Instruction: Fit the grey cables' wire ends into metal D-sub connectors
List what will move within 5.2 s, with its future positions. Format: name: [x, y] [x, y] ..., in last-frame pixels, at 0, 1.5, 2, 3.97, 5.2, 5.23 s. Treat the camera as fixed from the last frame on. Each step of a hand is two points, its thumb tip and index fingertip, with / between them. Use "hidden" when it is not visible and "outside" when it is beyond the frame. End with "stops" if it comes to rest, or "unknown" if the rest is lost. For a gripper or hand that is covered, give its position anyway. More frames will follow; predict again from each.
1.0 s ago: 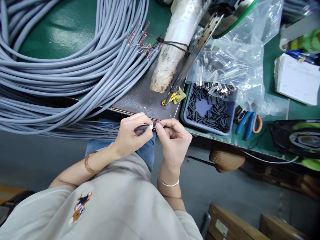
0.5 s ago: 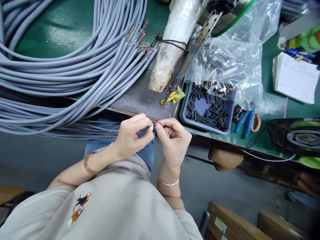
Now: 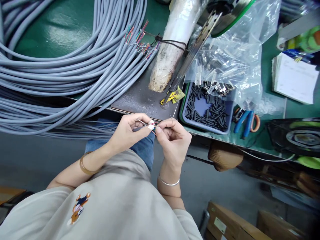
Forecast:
grey cable with coloured wire ends: [149, 126] [147, 122] [146, 123] [122, 123] [136, 128] [138, 127]
left hand: [156, 129]/[153, 128] [158, 124]/[148, 125] [155, 124]/[146, 123] [121, 121]/[119, 125] [143, 129]/[134, 128] [146, 129]/[135, 128]
right hand: [155, 127]/[156, 131] [160, 126]/[155, 127] [156, 129]/[153, 131] [205, 90]/[209, 90] unknown

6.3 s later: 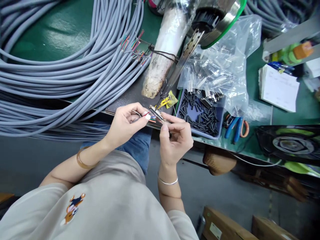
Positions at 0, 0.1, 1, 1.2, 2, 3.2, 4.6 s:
right hand: [164, 124]/[164, 130] [164, 123]/[164, 129] [163, 121]/[165, 125] [163, 122]/[164, 127] [161, 121]/[162, 126] [157, 121]/[158, 126] [157, 121]/[159, 125]

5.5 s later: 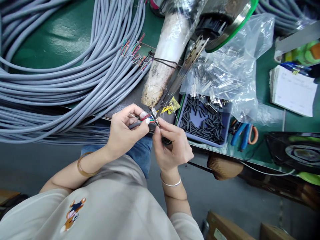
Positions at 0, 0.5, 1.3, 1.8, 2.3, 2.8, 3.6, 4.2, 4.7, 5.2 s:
grey cable with coloured wire ends: [144, 121] [144, 121] [145, 120] [145, 119] [144, 123] [146, 121] [145, 121] [139, 132] [139, 129] [144, 126]
metal D-sub connector: [154, 117] [155, 117] [155, 116] [156, 115] [157, 120] [156, 120] [156, 119] [155, 126] [149, 127] [154, 121]
thin silver solder wire: [174, 112] [175, 111] [175, 112] [175, 111] [189, 118] [175, 116] [177, 112] [177, 119] [185, 122] [173, 117]
left hand: [149, 122]/[144, 122] [151, 122]/[145, 122] [150, 122]/[144, 121] [152, 121]/[145, 120] [151, 128]/[145, 124] [152, 124]/[145, 122] [151, 122]/[145, 123] [148, 136]/[152, 132] [150, 132]/[140, 129] [153, 130]/[146, 129]
right hand: [155, 128]/[156, 132] [156, 128]/[158, 133] [156, 127]/[158, 130] [154, 126]/[156, 129] [195, 153]/[223, 149] [160, 131]/[162, 130] [157, 130]/[158, 132] [169, 140]/[177, 130] [207, 155]/[224, 149] [156, 131]/[157, 134]

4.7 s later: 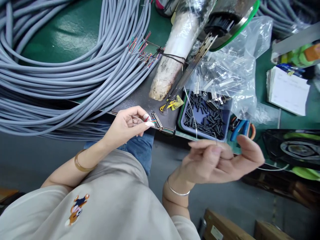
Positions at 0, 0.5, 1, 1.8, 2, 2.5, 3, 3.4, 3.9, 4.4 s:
grey cable with coloured wire ends: [147, 123] [152, 120] [153, 114] [152, 115] [151, 115] [152, 115] [153, 129] [147, 136] [146, 127] [149, 129]
metal D-sub connector: [157, 121] [161, 115] [164, 110] [162, 111] [163, 111] [162, 111] [167, 129] [158, 132] [155, 124] [158, 124]
thin silver solder wire: [193, 115] [179, 112] [180, 106] [180, 106] [178, 107] [179, 107] [176, 117] [176, 115] [175, 115] [176, 118]
left hand: [158, 125]/[147, 122] [161, 123]/[153, 123] [157, 117]/[156, 120] [159, 117]/[154, 119] [157, 118]/[155, 120] [157, 119]/[156, 122] [166, 136]/[155, 126] [153, 139]/[152, 144] [154, 130]/[144, 127] [152, 135]/[152, 130]
right hand: [213, 145]/[230, 138] [162, 125]/[163, 127] [165, 120]/[166, 123] [163, 120]/[165, 127] [162, 119]/[164, 124] [160, 122]/[163, 126] [162, 134]/[165, 138] [161, 128]/[164, 133] [163, 134]/[165, 135] [156, 134]/[158, 138]

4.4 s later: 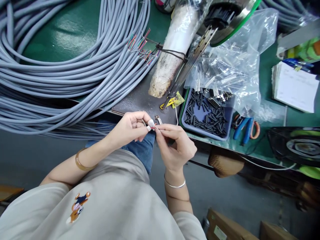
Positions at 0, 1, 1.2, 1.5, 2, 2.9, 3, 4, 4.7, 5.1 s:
grey cable with coloured wire ends: [149, 127] [146, 128] [147, 129] [147, 128] [149, 131] [128, 130] [132, 130] [152, 110] stops
metal D-sub connector: [158, 121] [159, 127] [159, 128] [159, 125] [158, 127] [139, 135] [144, 132] [162, 109] stops
thin silver solder wire: [177, 115] [185, 122] [183, 122] [181, 118] [175, 115] [182, 123] [178, 118] [178, 103] [177, 102] [177, 105]
left hand: [152, 133]/[152, 128] [149, 131]/[146, 131] [148, 133]/[150, 130] [150, 132]/[149, 132] [155, 138]/[151, 135] [128, 137]/[123, 130] [135, 133]/[127, 129] [159, 114]/[152, 114] [159, 112]/[154, 112] [158, 115]/[152, 114]
right hand: [156, 132]/[158, 136] [161, 141]/[165, 146] [159, 139]/[163, 144] [169, 142]/[164, 138] [155, 136]/[154, 140] [172, 150]/[178, 142] [169, 147]/[173, 143] [165, 121]/[166, 124] [163, 119]/[166, 122] [163, 120]/[165, 125]

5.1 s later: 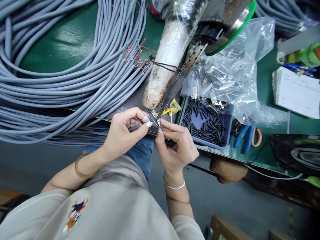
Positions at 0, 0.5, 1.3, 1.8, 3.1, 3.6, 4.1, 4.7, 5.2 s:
grey cable with coloured wire ends: [146, 122] [146, 122] [143, 148] [135, 174] [144, 141] [146, 143] [145, 144] [144, 145] [142, 152]
metal D-sub connector: [155, 119] [157, 117] [160, 149] [152, 175] [155, 139] [155, 140] [156, 137] [157, 146] [155, 147]
thin silver solder wire: [171, 115] [171, 113] [178, 132] [175, 156] [176, 127] [170, 126] [170, 122] [169, 126] [167, 122]
left hand: [152, 125]/[146, 125] [155, 125]/[148, 125] [146, 153]/[146, 138] [139, 186]/[138, 169] [149, 143]/[152, 147] [148, 146]/[154, 149] [150, 152]/[150, 146] [149, 147]/[143, 140] [146, 158]/[143, 152]
right hand: [158, 130]/[159, 136] [157, 128]/[158, 131] [159, 148]/[164, 156] [153, 174]/[158, 172] [155, 142]/[156, 151] [162, 144]/[164, 150] [162, 142]/[163, 147] [158, 143]/[160, 147] [155, 141]/[161, 145]

